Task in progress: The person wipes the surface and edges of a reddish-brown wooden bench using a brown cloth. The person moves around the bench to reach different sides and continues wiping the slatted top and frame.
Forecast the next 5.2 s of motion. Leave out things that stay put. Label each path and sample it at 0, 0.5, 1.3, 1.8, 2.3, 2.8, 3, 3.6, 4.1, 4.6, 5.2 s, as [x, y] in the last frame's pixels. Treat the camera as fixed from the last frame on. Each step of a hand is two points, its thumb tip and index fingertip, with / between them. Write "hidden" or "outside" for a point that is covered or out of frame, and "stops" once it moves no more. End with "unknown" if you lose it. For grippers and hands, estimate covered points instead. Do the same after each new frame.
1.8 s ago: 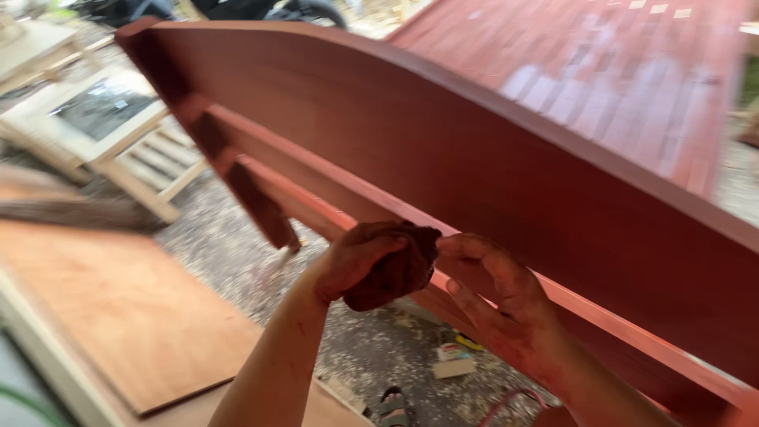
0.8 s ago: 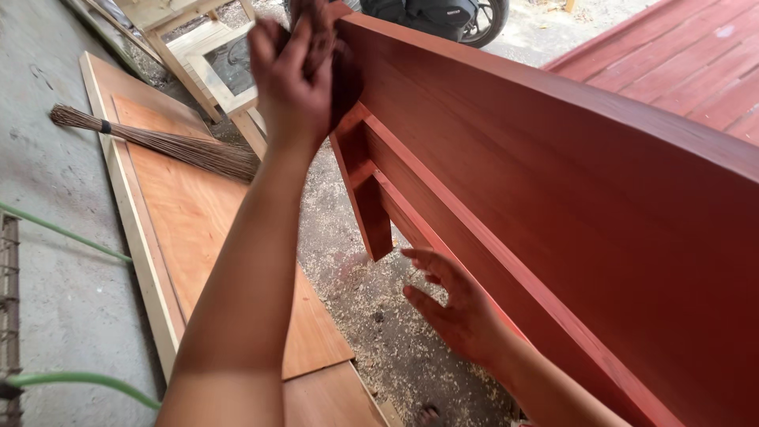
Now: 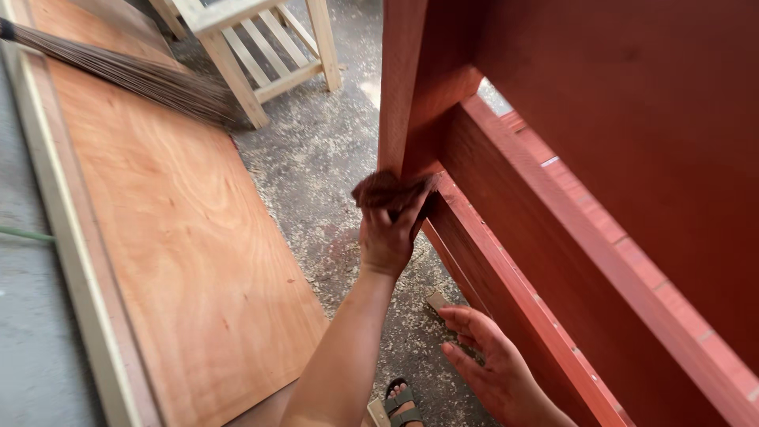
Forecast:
brown cloth: [384, 192] [391, 257] outside [385, 115] outside [431, 17] [438, 11] outside outside outside outside
left hand: [419, 205]/[430, 186] [391, 281]/[411, 252] outside [384, 97]/[374, 57] outside outside outside outside outside outside outside
right hand: [443, 344]/[438, 313] [441, 339]/[440, 313] [430, 257]/[429, 230] [450, 214]/[441, 185] [456, 130]/[464, 88] [457, 131]/[471, 79] [456, 124]/[472, 76] outside outside unknown

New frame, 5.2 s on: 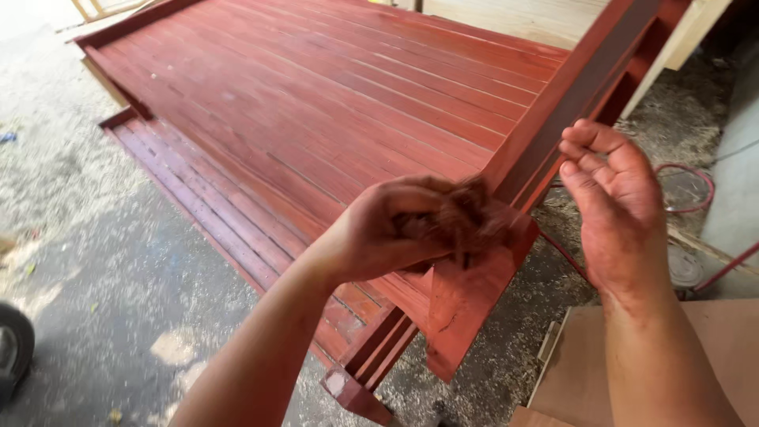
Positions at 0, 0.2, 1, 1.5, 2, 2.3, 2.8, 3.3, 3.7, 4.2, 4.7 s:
brown cloth: [463, 223] [502, 205] [462, 313] [483, 241] [444, 361] [459, 377] [434, 378] [345, 252] [278, 210] [374, 153] [521, 163]
left hand: [468, 238]/[480, 203] [515, 217]/[523, 196] [479, 332]/[452, 270] [493, 300]/[478, 261] [444, 361]/[410, 337] [439, 346]/[432, 349] [425, 341]/[439, 345] [335, 250]/[356, 245] [275, 200]/[291, 198] [370, 145]/[384, 137] [517, 175]/[540, 155]
right hand: [570, 166]/[579, 128] [585, 177]/[592, 142] [584, 341]/[599, 315] [591, 392]/[598, 362] [570, 426]/[571, 400] outside/[559, 417] [461, 380]/[460, 373] [371, 250]/[358, 247] [317, 217]/[314, 214] [399, 190]/[402, 188] [470, 260]/[480, 262]

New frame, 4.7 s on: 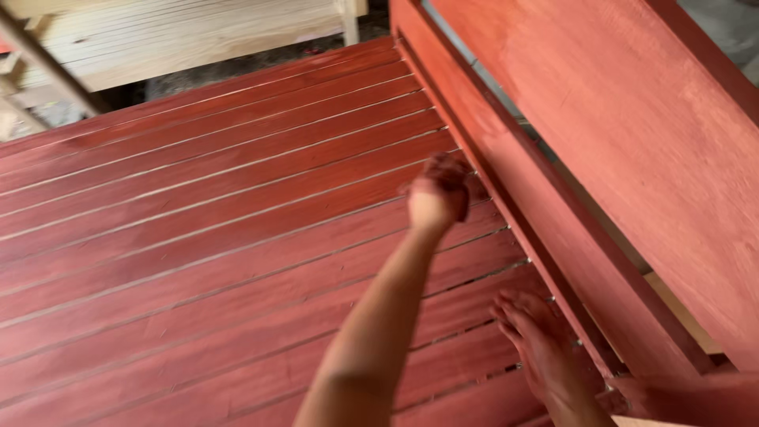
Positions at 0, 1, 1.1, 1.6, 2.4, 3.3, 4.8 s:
brown cloth: [445, 184] [469, 228] [496, 242] [460, 96] [516, 178] [523, 229] [567, 257]
left hand: [456, 196]/[451, 164] [465, 235]/[473, 243] [485, 237]/[498, 254] [460, 92]/[459, 82] [516, 164]/[517, 146] [502, 207]/[518, 199] [571, 232]/[569, 203]
right hand: [514, 305]/[508, 294] [583, 307]/[567, 287] [592, 309]/[572, 290] [562, 316]/[526, 314] [581, 344]/[541, 331] [608, 363]/[574, 349] outside

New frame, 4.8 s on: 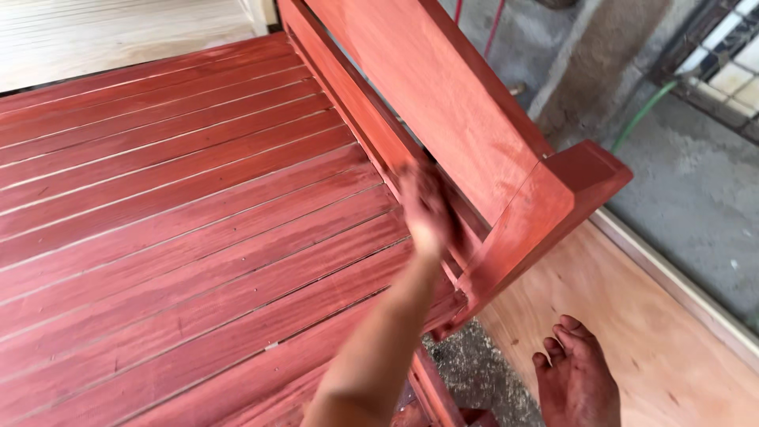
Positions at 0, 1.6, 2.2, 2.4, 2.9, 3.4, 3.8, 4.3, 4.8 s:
brown cloth: [427, 199] [442, 124] [485, 167] [512, 185] outside [462, 121] [353, 11] [429, 133] [372, 77]
left hand: [426, 177]/[424, 155] [423, 104]/[436, 81] [519, 181]/[500, 131] [533, 222]/[538, 172] outside [438, 128]/[470, 84] outside [450, 138]/[434, 102] [382, 64]/[373, 50]
right hand: [565, 332]/[567, 320] [623, 269]/[641, 255] [628, 267]/[636, 259] [620, 250]/[626, 232] [627, 246]/[645, 223] [589, 225]/[661, 188] [598, 264]/[660, 215] [619, 280]/[659, 261] [645, 318]/[711, 291]

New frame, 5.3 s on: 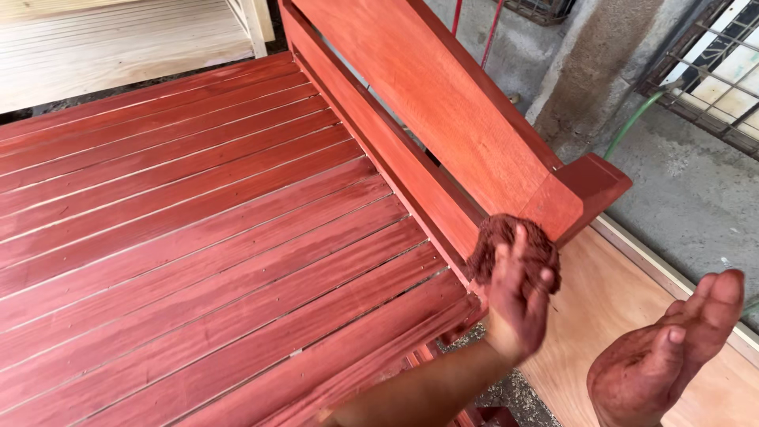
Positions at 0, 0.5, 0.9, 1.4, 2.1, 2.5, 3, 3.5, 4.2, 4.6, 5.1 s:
brown cloth: [512, 253] [402, 122] [474, 202] [457, 65] [482, 257] [478, 255] [485, 275] [447, 275] [341, 162] [373, 195] [431, 275]
left hand: [541, 264]/[516, 223] [404, 107]/[400, 94] [496, 198]/[476, 165] [484, 64]/[464, 48] [505, 266]/[489, 232] [493, 247]/[479, 232] [461, 249]/[469, 244] [474, 274]/[467, 262] [361, 157]/[353, 150] [399, 212]/[394, 194] [455, 297]/[449, 277]
right hand: [670, 334]/[725, 291] [695, 346]/[752, 313] [670, 349]/[716, 307] [736, 374]/outside outside outside [678, 401]/[687, 344] [498, 344]/[489, 316] [459, 350]/[456, 326] [467, 358]/[464, 333] [459, 342]/[452, 319]

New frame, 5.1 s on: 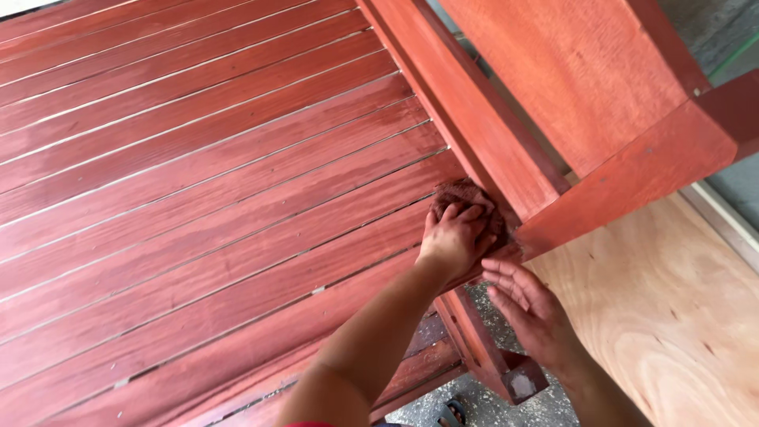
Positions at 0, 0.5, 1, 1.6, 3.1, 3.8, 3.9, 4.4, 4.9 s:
brown cloth: [467, 213] [223, 310] [462, 224] [277, 283] [333, 229] [292, 246] [261, 255] [427, 168] [369, 197]
left hand: [493, 240]/[488, 217] [231, 335]/[243, 319] [470, 254]/[484, 242] [260, 300]/[286, 297] [344, 267]/[357, 235] [307, 284]/[318, 253] [279, 296]/[282, 258] [454, 198]/[451, 162] [370, 230]/[376, 203]
right hand: [494, 290]/[488, 263] [485, 261]/[485, 244] [509, 303]/[510, 286] [436, 240]/[443, 229] [440, 237]/[466, 222] [443, 234]/[470, 219] [443, 234]/[469, 219] [439, 242]/[465, 222] [450, 232]/[476, 210]

